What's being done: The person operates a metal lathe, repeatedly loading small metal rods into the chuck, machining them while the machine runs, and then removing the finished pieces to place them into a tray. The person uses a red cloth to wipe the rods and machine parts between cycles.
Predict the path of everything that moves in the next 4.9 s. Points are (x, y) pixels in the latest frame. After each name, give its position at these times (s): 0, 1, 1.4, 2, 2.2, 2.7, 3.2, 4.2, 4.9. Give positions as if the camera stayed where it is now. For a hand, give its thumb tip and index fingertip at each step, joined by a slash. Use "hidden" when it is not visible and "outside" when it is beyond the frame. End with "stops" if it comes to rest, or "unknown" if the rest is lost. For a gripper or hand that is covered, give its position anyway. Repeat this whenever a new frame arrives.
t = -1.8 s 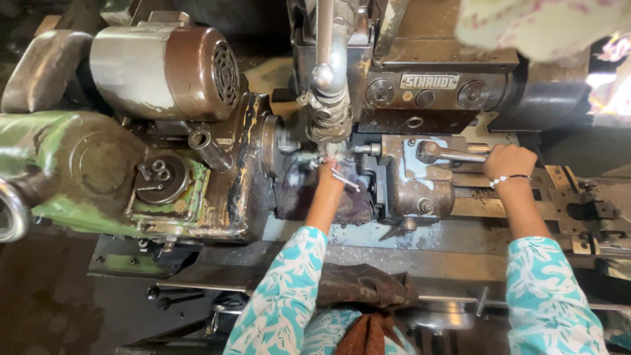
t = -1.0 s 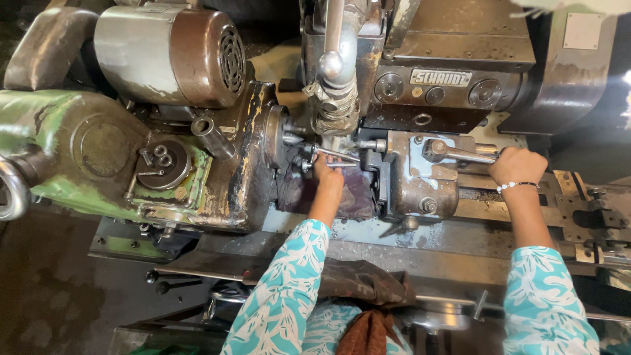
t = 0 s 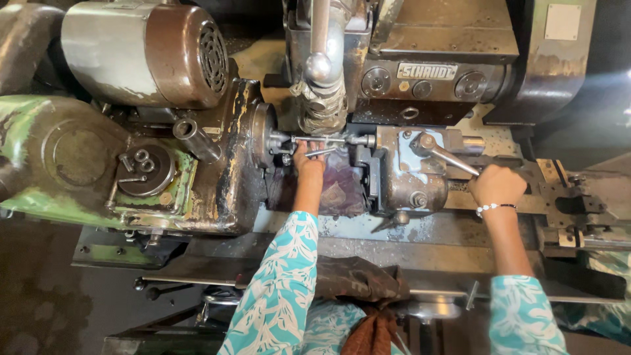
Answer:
small steel rod: (317, 153) (317, 150) (269, 189) outside (218, 350) outside outside outside outside
metal drive dog clamp: (287, 159) (286, 161) (265, 164) outside (221, 342) (232, 350) outside (288, 345) (283, 351)
small metal wrench: hidden hidden hidden hidden hidden (257, 340) (243, 352) (299, 345) (294, 345)
left hand: (298, 138)/(301, 135) (298, 136)/(298, 132) (274, 176)/(275, 166) (200, 345)/(187, 351) (236, 336)/(224, 341) (249, 334)/(240, 341) outside outside outside
right hand: (478, 177)/(489, 180) (495, 174)/(519, 176) (445, 301)/(445, 292) (355, 301)/(359, 302) (294, 319)/(294, 319) (263, 331)/(255, 337) (244, 348)/outside (289, 346)/(294, 341) (289, 349)/(291, 342)

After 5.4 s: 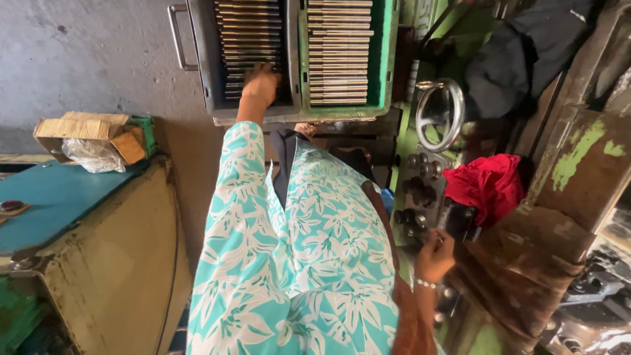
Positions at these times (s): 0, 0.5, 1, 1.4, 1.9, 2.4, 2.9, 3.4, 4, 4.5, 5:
small steel rod: hidden (253, 85) (396, 142) (407, 211) (450, 236) (459, 269) (481, 243) (433, 244) (569, 327) (578, 327) (578, 334)
metal drive dog clamp: (421, 223) (409, 224) (441, 181) (450, 211) (444, 229) (462, 269) (485, 244) (469, 246) (589, 328) (602, 331) (610, 342)
small metal wrench: (436, 236) (423, 237) (451, 206) (451, 235) (443, 238) (439, 252) (447, 237) (487, 285) outside outside outside
left hand: (276, 87)/(286, 75) (273, 89)/(277, 77) (420, 139)/(423, 135) (453, 199)/(435, 213) (448, 249)/(465, 227) (452, 283)/(475, 264) (491, 248)/(478, 239) (469, 250)/(453, 253) (577, 347)/(562, 322) (588, 346)/(565, 327) (608, 350)/(588, 340)
right hand: (433, 232)/(435, 231) (420, 231)/(423, 231) (449, 198)/(450, 198) (445, 230)/(455, 234) (453, 245)/(438, 239) (449, 257)/(434, 256) (460, 250)/(445, 253) (472, 288)/(482, 291) outside outside outside

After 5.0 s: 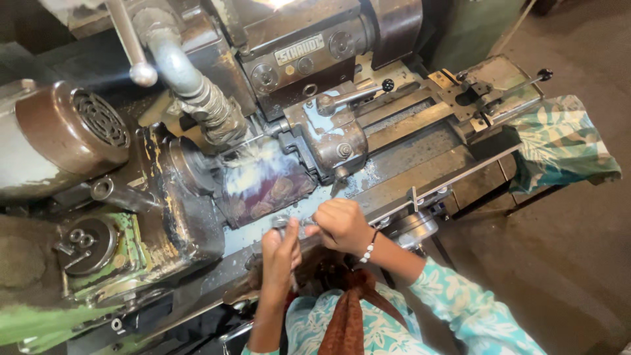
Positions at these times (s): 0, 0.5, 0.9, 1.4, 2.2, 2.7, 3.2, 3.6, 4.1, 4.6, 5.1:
small steel rod: (246, 143) (246, 143) (246, 143) (251, 140) (264, 151) (256, 148) (253, 147) (253, 146) (252, 146) (231, 181) outside
small steel rod: (288, 261) (279, 212) (271, 158) (268, 154) (259, 145) (251, 142) (251, 141) (250, 140) (250, 139) (244, 140) (244, 140)
metal drive dog clamp: (282, 225) (260, 184) (246, 159) (242, 156) (237, 152) (229, 153) (228, 152) (227, 152) stops
metal drive dog clamp: hidden (223, 152) (223, 152) (230, 150) (236, 167) (228, 168) (232, 172) (232, 170) (232, 171) (209, 159) outside
left hand: (290, 219)/(292, 237) (268, 182)/(273, 191) (251, 144)/(249, 144) (238, 134)/(236, 135) (239, 146)/(239, 146) (228, 146)/(231, 145) (230, 149)/(232, 147) (229, 149)/(232, 146) (229, 148)/(231, 146) (227, 157)/(223, 157) outside
right hand: (303, 231)/(323, 224) (342, 172)/(342, 175) (376, 94)/(382, 79) (383, 82)/(391, 86) (382, 87)/(390, 81) (383, 86)/(388, 79) (388, 99)/(396, 98) (392, 100)/(398, 99) (385, 86)/(392, 77) (466, 188)/(461, 197) (362, 246)/(371, 248)

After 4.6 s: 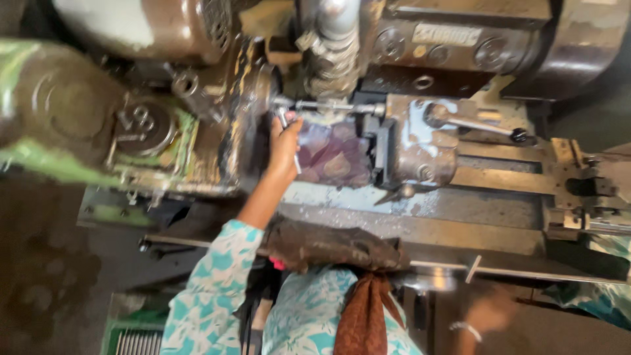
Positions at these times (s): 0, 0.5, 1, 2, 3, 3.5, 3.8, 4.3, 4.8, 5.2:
small steel rod: (290, 144) (171, 341) (195, 329) outside outside outside stops
small steel rod: hidden hidden hidden hidden hidden hidden hidden outside (218, 328) outside
metal drive dog clamp: (282, 112) (173, 329) (197, 324) outside (239, 292) (278, 304) (299, 311) (292, 318) (209, 326) (197, 350)
small metal wrench: hidden hidden (230, 299) (237, 337) (259, 279) (310, 292) (316, 293) (308, 301) (223, 310) (229, 337)
left hand: (299, 118)/(295, 116) (185, 318)/(183, 322) (209, 307)/(206, 326) outside (176, 336)/(167, 332) outside outside outside (204, 314)/(212, 302) outside/(214, 347)
right hand: (513, 286)/(499, 288) (369, 265)/(376, 271) (240, 294)/(232, 307) (218, 326)/(228, 336) (251, 279)/(256, 274) (302, 292)/(304, 288) (311, 294)/(313, 289) (302, 303)/(305, 297) (217, 314)/(225, 309) (224, 341)/(227, 332)

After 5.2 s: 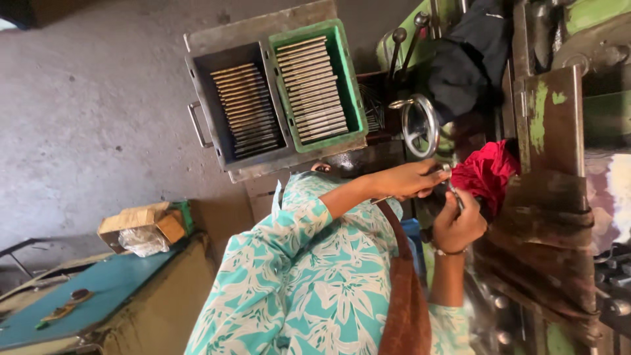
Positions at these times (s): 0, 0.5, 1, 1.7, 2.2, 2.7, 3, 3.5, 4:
small steel rod: (406, 188) (440, 180) (423, 186) (434, 201) (415, 219) (421, 229) (447, 235) (612, 258) outside
metal drive dog clamp: (445, 171) (454, 177) (470, 205) (461, 180) (448, 194) (463, 215) (489, 224) outside outside
small metal wrench: (456, 195) (462, 195) (471, 196) (483, 199) (468, 212) (475, 236) (499, 253) outside outside
left hand: (447, 173)/(441, 183) (453, 194)/(459, 167) (450, 235)/(482, 226) (457, 172)/(463, 182) (445, 183)/(451, 194) (465, 207)/(464, 220) (502, 243)/(485, 234) outside outside
right hand: (452, 191)/(458, 190) (471, 201)/(454, 200) (463, 216)/(460, 232) (487, 209)/(487, 205) (475, 223)/(476, 219) (474, 246)/(488, 247) (496, 262)/(508, 266) outside outside

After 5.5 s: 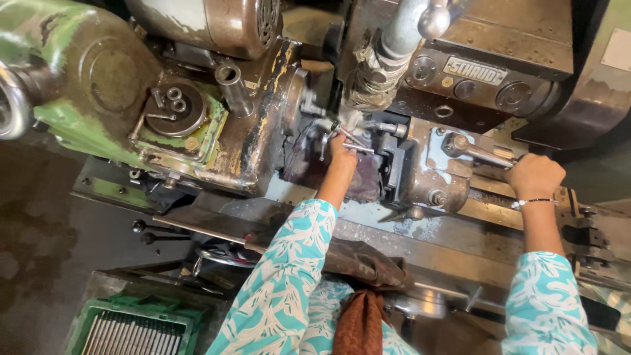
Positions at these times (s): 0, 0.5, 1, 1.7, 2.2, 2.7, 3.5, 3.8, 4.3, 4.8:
small steel rod: (356, 148) (353, 143) (348, 131) (348, 132) (348, 132) (349, 130) (309, 132) (172, 249) outside outside
small steel rod: (348, 135) (350, 131) (346, 119) (349, 120) (350, 120) (351, 119) (349, 117) (349, 117) (349, 117) hidden
metal drive dog clamp: (325, 141) (318, 141) (314, 130) (313, 135) (314, 132) (315, 132) (309, 120) (181, 239) outside outside
metal drive dog clamp: (334, 126) (330, 123) (325, 115) (323, 116) (323, 116) (324, 116) (323, 112) (323, 112) (323, 112) hidden
left hand: (341, 119)/(340, 117) (335, 117)/(331, 116) (330, 107)/(326, 109) (326, 107)/(330, 109) (326, 107)/(331, 110) (327, 107)/(330, 108) (329, 129)/(316, 128) (200, 228)/(196, 240) (156, 347)/outside (164, 350)/outside
right hand: (510, 168)/(524, 170) (512, 169)/(523, 170) (505, 170)/(524, 170) (503, 194)/(515, 196) (503, 191)/(517, 193) (501, 192)/(514, 193) (466, 293)/(461, 292) (403, 264)/(399, 267) (301, 276)/(304, 278) (201, 314)/(195, 326)

